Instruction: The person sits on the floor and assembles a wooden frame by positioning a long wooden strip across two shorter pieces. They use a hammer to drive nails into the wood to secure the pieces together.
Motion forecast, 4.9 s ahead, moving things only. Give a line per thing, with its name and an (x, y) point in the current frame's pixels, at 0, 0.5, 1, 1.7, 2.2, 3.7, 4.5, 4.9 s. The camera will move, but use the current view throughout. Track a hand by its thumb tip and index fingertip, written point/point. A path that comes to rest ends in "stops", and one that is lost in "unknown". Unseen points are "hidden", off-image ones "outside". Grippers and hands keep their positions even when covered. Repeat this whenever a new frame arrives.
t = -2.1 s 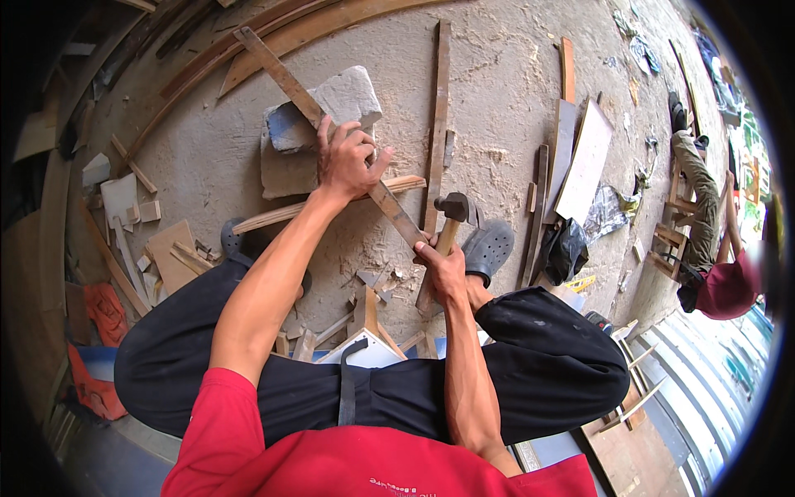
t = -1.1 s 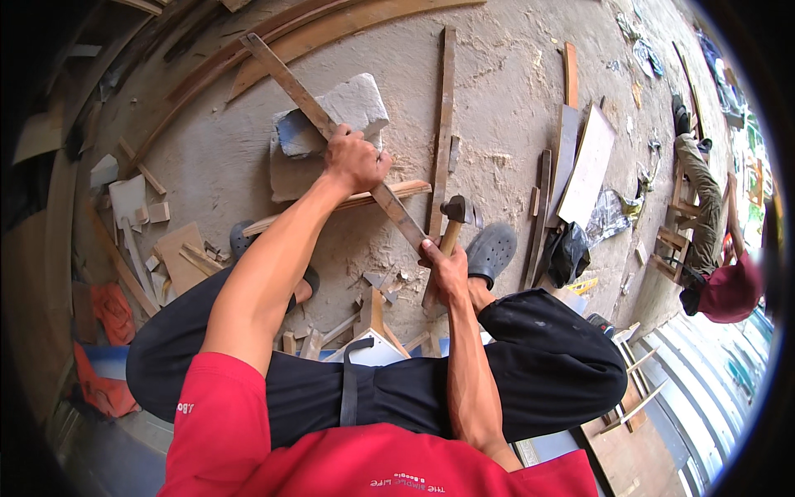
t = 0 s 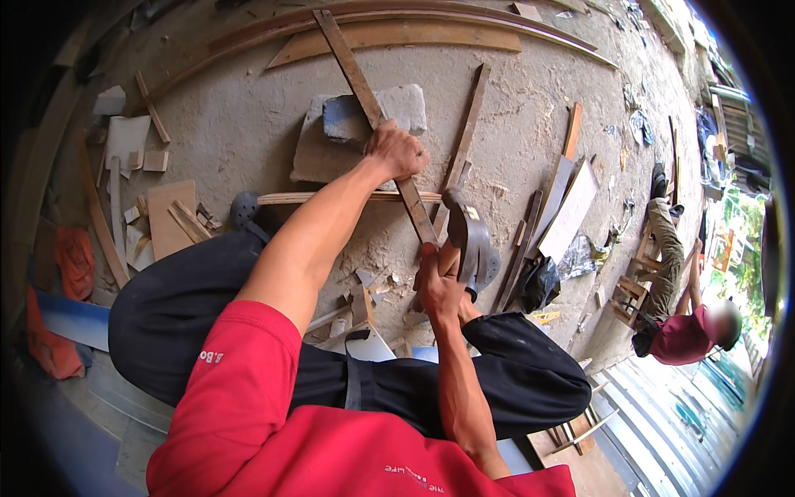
claw hammer with wooden handle: (455, 248) (435, 249) (444, 239) (443, 241) (429, 232) (455, 244) (444, 245) (452, 252)
long wooden strip: (381, 129) (384, 130) (381, 129) (380, 129) (379, 130) (381, 152) (388, 146) (381, 142)
short wooden board: (350, 196) (350, 196) (350, 196) (350, 196) (350, 196) (378, 197) (354, 195) (354, 195)
left hand: (424, 154)/(409, 158) (422, 155)/(408, 159) (422, 153)/(410, 157) (421, 152)/(407, 157) (424, 156)/(411, 158) (421, 193)/(395, 189) (362, 168)/(352, 159) (406, 164)/(369, 162)
right hand: (419, 248)/(425, 253) (417, 247)/(420, 260) (425, 243)/(427, 255) (419, 242)/(419, 252) (414, 240)/(418, 250) (447, 237)/(441, 246) (422, 243)/(425, 241) (428, 251)/(429, 251)

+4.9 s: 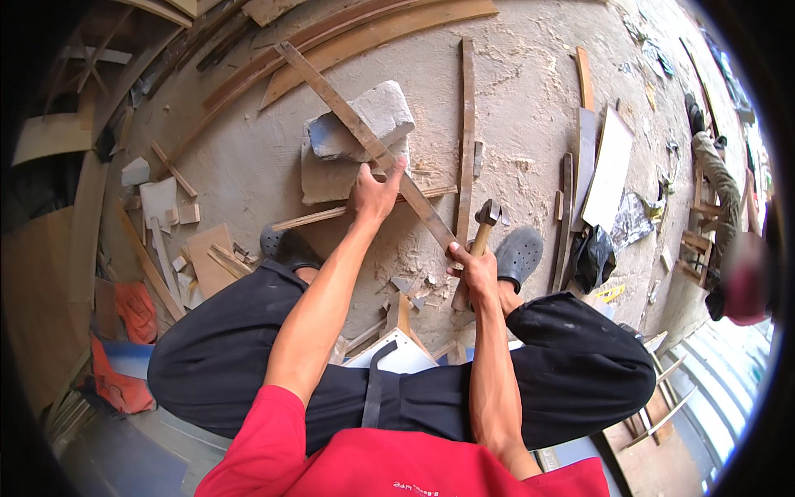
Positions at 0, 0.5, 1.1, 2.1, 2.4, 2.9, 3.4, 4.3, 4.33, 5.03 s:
claw hammer with wooden handle: (479, 241) (478, 236) (483, 248) (477, 278) (478, 281) (486, 263) (494, 251) (507, 262) stops
long wooden strip: (373, 147) (373, 146) (375, 149) (375, 139) (380, 141) (375, 141) (392, 153) (418, 175) (422, 176) (416, 158)
left hand: (404, 161)/(375, 169) (408, 166)/(381, 183) (402, 160)/(378, 178) (389, 202)/(390, 202) (438, 202)/(426, 205) (443, 215)/(407, 199) (444, 226)/(405, 211) (494, 254)/(496, 242) (496, 256)/(498, 247) (449, 249)/(451, 239)
right hand: (453, 245)/(456, 245) (454, 248)/(463, 254) (466, 239)/(464, 249) (460, 260)/(461, 266) (461, 272)/(465, 282) (471, 267)/(480, 272) (481, 258)/(492, 255) (581, 251)/(579, 247) (580, 250)/(579, 248) (590, 237)/(580, 243)

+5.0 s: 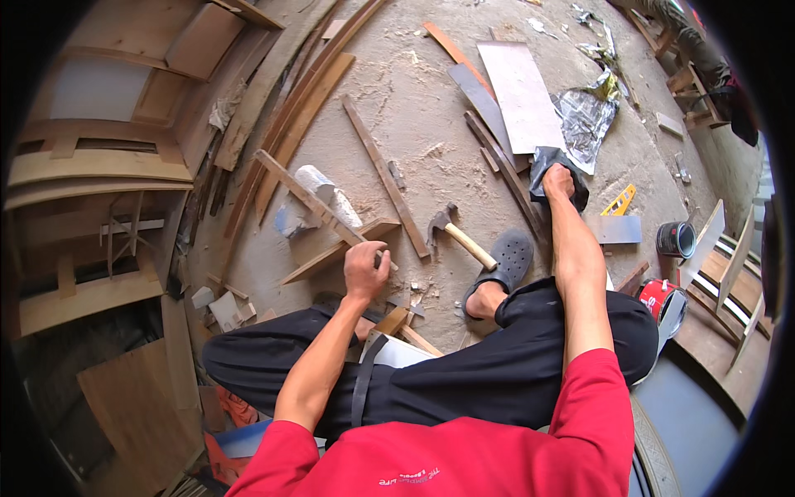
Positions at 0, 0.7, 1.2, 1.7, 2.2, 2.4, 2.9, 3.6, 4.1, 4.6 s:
small metal nail: hidden hidden (382, 234) (364, 234) (350, 234) (353, 233) (355, 229) stops
left hand: (385, 254)/(382, 246) (362, 239)/(361, 231) (384, 245)/(381, 233) (359, 248)/(358, 243) (350, 237)/(352, 236) (354, 237)/(355, 235) (354, 234)/(355, 232) stops
right hand: (555, 163)/(555, 176) (446, 171)/(450, 166) (386, 236)/(390, 233) (426, 221)/(434, 214) (466, 231)/(473, 219) stops

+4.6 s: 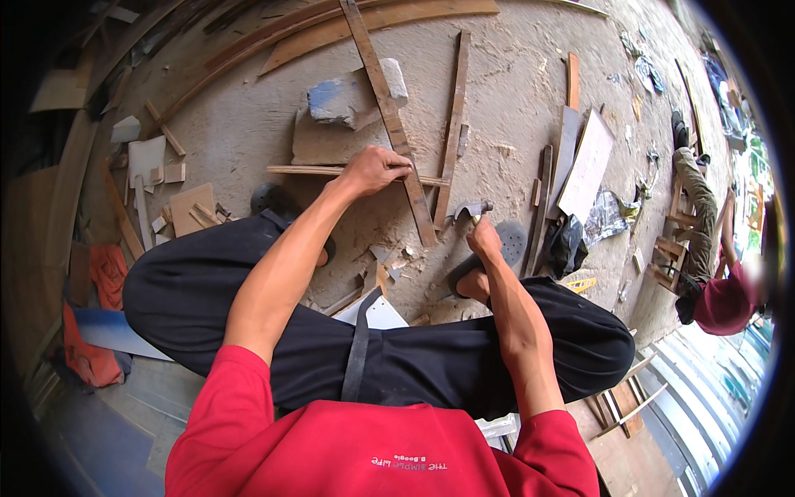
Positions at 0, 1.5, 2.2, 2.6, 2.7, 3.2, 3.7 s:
claw hammer with wooden handle: (479, 227) (438, 204) (427, 207) (443, 205) (448, 205) (435, 207) (437, 205)
right hand: (473, 228)/(480, 224) (422, 195)/(430, 190) (415, 202)/(423, 191) (426, 201)/(434, 187) (431, 196)/(439, 193) (418, 198)/(427, 201) (420, 199)/(429, 201)

